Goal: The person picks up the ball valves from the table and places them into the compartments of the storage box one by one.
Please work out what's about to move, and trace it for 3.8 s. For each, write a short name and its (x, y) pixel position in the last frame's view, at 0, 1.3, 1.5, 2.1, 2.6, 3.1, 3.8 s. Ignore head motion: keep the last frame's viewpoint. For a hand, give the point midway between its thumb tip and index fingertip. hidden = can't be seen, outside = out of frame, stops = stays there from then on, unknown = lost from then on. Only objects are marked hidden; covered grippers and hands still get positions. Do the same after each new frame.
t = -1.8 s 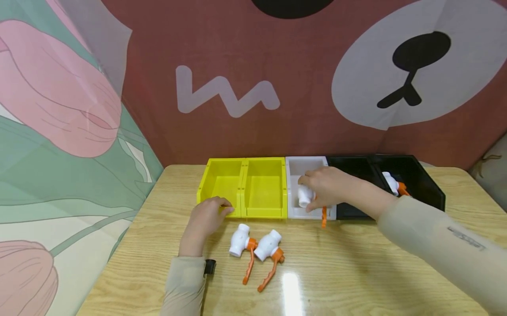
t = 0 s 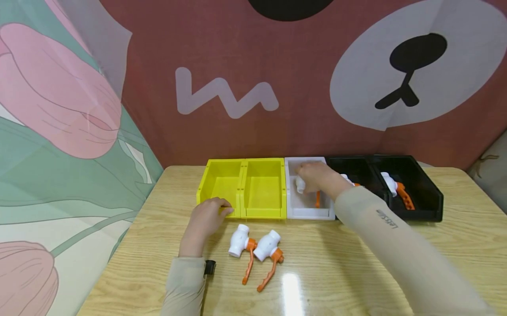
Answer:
right hand: (305, 186) (307, 190) (306, 190) (303, 187) (304, 186) (313, 195) (332, 198)

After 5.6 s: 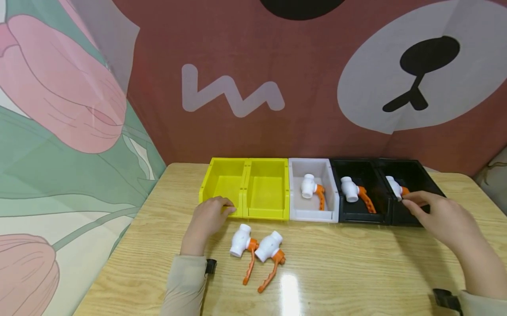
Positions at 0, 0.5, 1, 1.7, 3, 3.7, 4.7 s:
left hand: (236, 210) (237, 209) (236, 205) (235, 200) (275, 241) (284, 259) (280, 257)
right hand: (406, 201) (407, 211) (405, 219) stops

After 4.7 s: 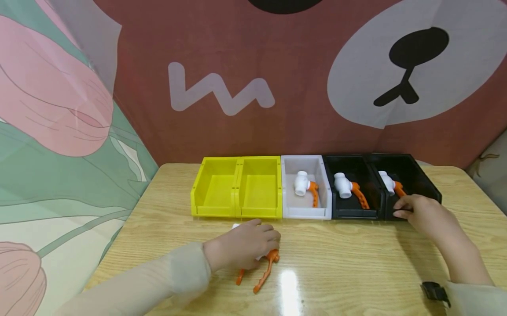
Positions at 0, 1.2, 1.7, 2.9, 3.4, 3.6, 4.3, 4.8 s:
white ball valve with orange handle: (266, 250) (265, 239) (259, 223) (256, 184) (258, 180) (258, 180) (261, 183) (263, 186)
left hand: (273, 256) (267, 246) (264, 227) (261, 187) (263, 183) (263, 183) (266, 188) (266, 192)

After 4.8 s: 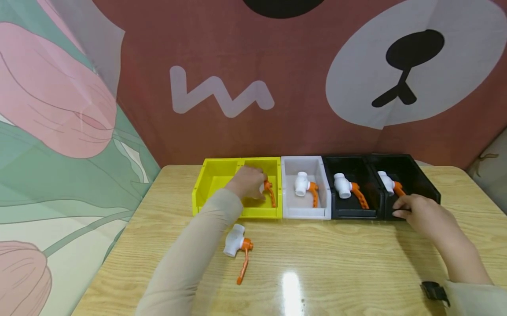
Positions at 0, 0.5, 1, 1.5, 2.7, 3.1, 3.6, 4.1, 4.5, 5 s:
left hand: (266, 193) (267, 194) (268, 193) (269, 191) (266, 196) (260, 206) (253, 217) (250, 228) (248, 238) (246, 246)

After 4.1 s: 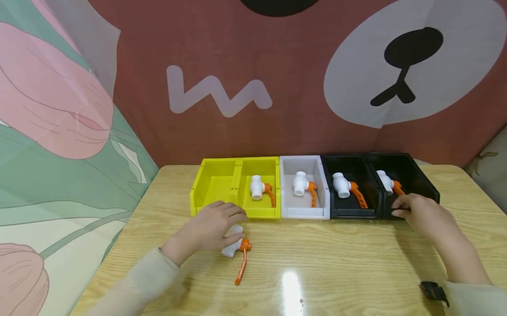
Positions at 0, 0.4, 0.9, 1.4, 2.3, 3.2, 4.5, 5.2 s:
white ball valve with orange handle: (237, 245) (237, 245) (237, 245) (237, 245) (238, 244) (233, 244) (223, 238) (216, 229)
left hand: (249, 228) (247, 238) (244, 247) (245, 248) (243, 250) (238, 248) (227, 242) (220, 232)

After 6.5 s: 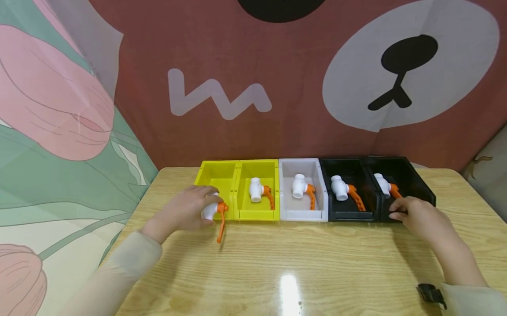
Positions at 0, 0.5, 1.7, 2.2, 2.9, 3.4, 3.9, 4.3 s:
white ball valve with orange handle: (215, 210) (213, 200) (214, 183) (216, 183) (222, 187) stops
left hand: (219, 214) (218, 204) (219, 185) (222, 187) (227, 192) stops

